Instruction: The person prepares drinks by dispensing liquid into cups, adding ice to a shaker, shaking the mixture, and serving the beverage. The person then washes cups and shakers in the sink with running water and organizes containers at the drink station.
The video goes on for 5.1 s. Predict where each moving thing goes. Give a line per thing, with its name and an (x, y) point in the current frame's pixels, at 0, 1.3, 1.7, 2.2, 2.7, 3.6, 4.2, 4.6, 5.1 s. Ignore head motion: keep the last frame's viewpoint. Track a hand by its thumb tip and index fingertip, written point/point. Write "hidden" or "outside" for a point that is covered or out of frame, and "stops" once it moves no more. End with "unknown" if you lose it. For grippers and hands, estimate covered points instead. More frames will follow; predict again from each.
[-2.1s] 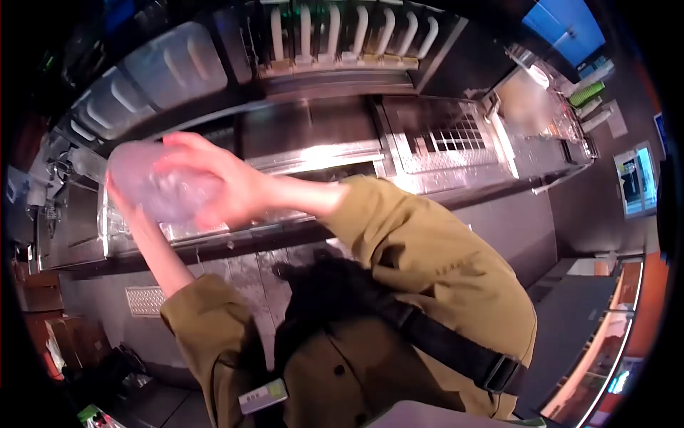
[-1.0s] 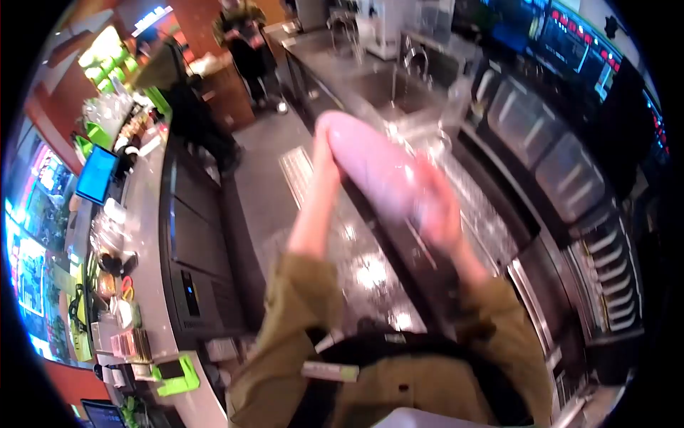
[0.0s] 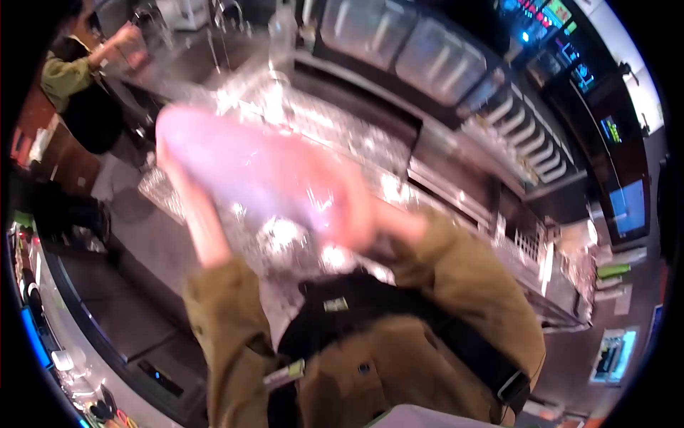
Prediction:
clear plastic shaker bottle: (248, 171) (292, 134) (265, 106) (249, 84) (245, 81) (247, 76) (247, 74) (250, 67) (191, 87)
small clear shaker cap: (331, 214) (295, 84) (322, 104) hidden hidden hidden hidden hidden hidden
clear plastic drink cup: (273, 92) (273, 92) (275, 87) (277, 79) (279, 89) (282, 81) (283, 81) (282, 76) (268, 86)
left hand: (169, 124)/(187, 113) (308, 157)/(264, 117) (273, 117)/(245, 96) (256, 92)/(247, 65) (250, 93)/(252, 60) (253, 87)/(256, 55) (251, 85)/(258, 54) (258, 79)/(254, 44) (213, 97)/(163, 90)
right hand: (312, 220)/(281, 159) (279, 98)/(286, 88) (314, 104)/(319, 95) (283, 55)/(278, 60) (288, 56)/(282, 62) (293, 48)/(284, 56) (292, 49)/(287, 56) (286, 45)/(280, 47) (274, 94)/(256, 66)

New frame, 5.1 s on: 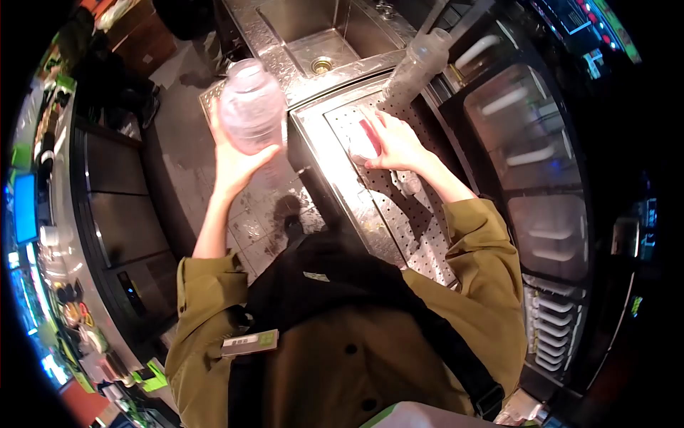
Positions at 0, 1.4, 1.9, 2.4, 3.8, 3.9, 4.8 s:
clear plastic shaker bottle: (253, 116) (76, 227) (66, 225) (77, 185) (344, 10) (342, 18) (323, 26)
clear plastic drink cup: (366, 139) (48, 189) stops
translucent plastic measuring cup: hidden hidden hidden hidden (401, 45) (389, 60) (230, 315)
left hand: (278, 149)/(211, 100) (78, 226)/(77, 240) (70, 221)/(64, 233) (82, 192)/(72, 197) (339, 18)/(350, 3) (336, 25)/(347, 10) (331, 28)/(344, 3)
right hand: (365, 161)/(364, 106) (46, 191)/(41, 185) (46, 193)/(39, 191) (39, 216)/(38, 220) (381, 26)/(391, 19) (374, 18)/(388, 15) (210, 327)/(225, 328)

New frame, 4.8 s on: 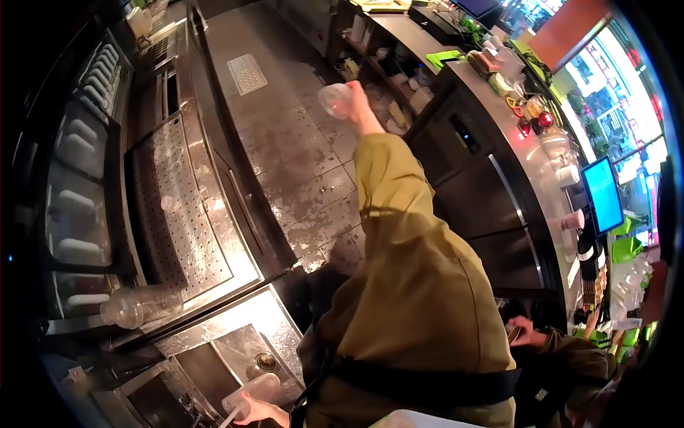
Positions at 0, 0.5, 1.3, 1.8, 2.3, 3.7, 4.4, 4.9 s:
clear plastic shaker bottle: (252, 395) (245, 398) (239, 408) (287, 405) (287, 420) (286, 426) (241, 401) (251, 395)
translucent plastic measuring cup: (336, 101) (288, 99) (181, 263) (251, 374) (269, 354) hidden (220, 365) (206, 303)
left hand: (243, 390)/(232, 420) (241, 394)/(235, 423) (242, 395)/(240, 421) (281, 420)/(273, 406) outside/(279, 420) outside/(272, 418) (249, 387)/(239, 405) (251, 392)/(238, 415)
right hand: (347, 83)/(336, 87) (298, 91)/(285, 87) (145, 276)/(151, 289) (239, 385)/(244, 389) (265, 362)/(271, 369) (257, 394)/(255, 392) (213, 383)/(207, 369) (196, 299)/(204, 295)

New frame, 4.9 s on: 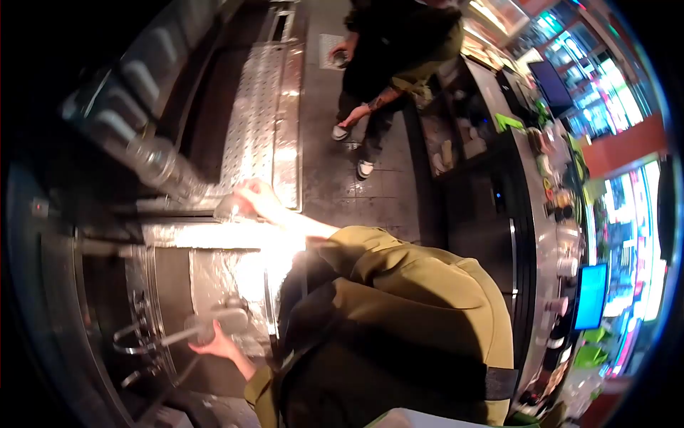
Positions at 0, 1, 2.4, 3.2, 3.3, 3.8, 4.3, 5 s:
clear plastic shaker bottle: (214, 324) (224, 340) (187, 230) (187, 235) (186, 239) (179, 285) (182, 328) (184, 328)
translucent plastic measuring cup: (232, 207) (178, 266) hidden hidden hidden hidden (229, 290) (229, 290)
left hand: (216, 320)/(188, 339) (217, 363)/(223, 355) (224, 185)/(234, 190) (221, 194)/(229, 200) (218, 200)/(226, 207) (192, 263)/(202, 262) (198, 315)/(203, 290) (194, 319)/(199, 294)
right hand: (237, 190)/(243, 193) (154, 275)/(160, 274) (407, 88)/(417, 86) (403, 78)/(415, 73) (402, 76)/(415, 71) (356, 63)/(366, 62) (311, 82)/(317, 75) (319, 90)/(324, 78)

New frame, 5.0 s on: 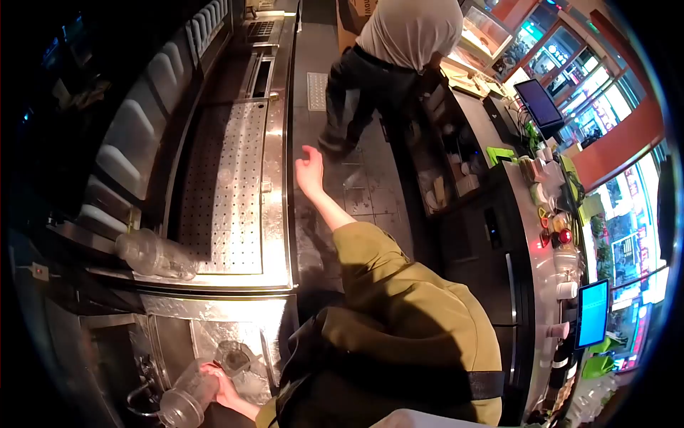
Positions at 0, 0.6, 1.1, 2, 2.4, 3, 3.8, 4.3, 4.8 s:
clear plastic shaker bottle: (192, 394) (204, 397) (196, 312) (159, 261) (159, 261) (159, 261) (159, 261) (159, 261) hidden
clear plastic shaker bottle: (156, 256) (156, 256) (155, 231) (145, 210) (145, 210) (145, 210) (145, 210) (145, 210) hidden
translucent plastic measuring cup: (232, 356) hidden hidden (224, 357) (236, 363) (145, 346) hidden hidden hidden
clear glass measuring cup: hidden outside outside outside outside outside (231, 373) (239, 378) (347, 136)
left hand: (200, 384)/(202, 362) (213, 387)/(212, 373) (207, 317)/(218, 295) (214, 387)/(213, 379) outside outside (225, 373)/(219, 372) (225, 383)/(235, 367) (339, 143)/(318, 144)
right hand: (300, 160)/(306, 147) (186, 267)/(172, 223) (175, 239)/(168, 199) (202, 359)/(202, 362) (219, 363)/(227, 372) (146, 374)/(137, 357) (155, 389)/(150, 371) (125, 257)/(121, 227) (354, 131)/(351, 120)

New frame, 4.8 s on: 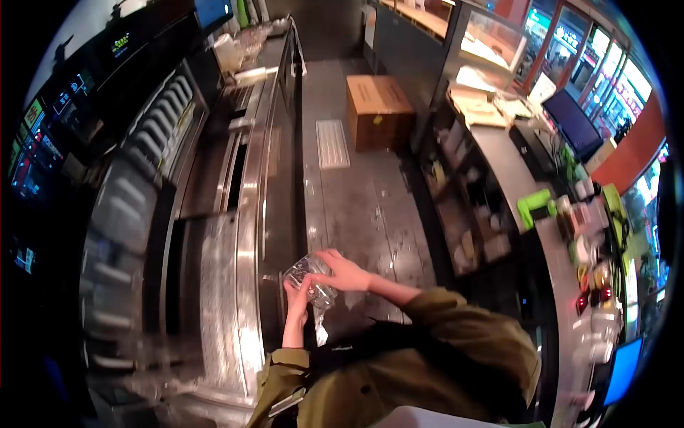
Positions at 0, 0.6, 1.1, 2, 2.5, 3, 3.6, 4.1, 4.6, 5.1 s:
clear glass measuring cup: (308, 278) (333, 66) (345, 35) (253, 14) hidden hidden hidden hidden hidden hidden
clear square container lid: hidden hidden (278, 22) (278, 22) (279, 24) (265, 25) hidden hidden hidden hidden
left hand: (305, 279)/(289, 274) (328, 69)/(324, 81) (293, 38)/(291, 42) (276, 25)/(274, 29) (278, 22)/(277, 26) (344, 33)/(347, 35) (323, 50)/(326, 58) (353, 101)/(355, 106) (370, 186)/(370, 190) (261, 242)/(260, 249)
right hand: (311, 278)/(313, 253) (337, 80)/(347, 75) (344, 34)/(349, 31) (252, 13)/(252, 10) (281, 21)/(278, 22) (267, 23)/(264, 24) (279, 22)/(274, 22) (258, 64)/(255, 70) (183, 125)/(182, 128) (233, 176)/(232, 175)

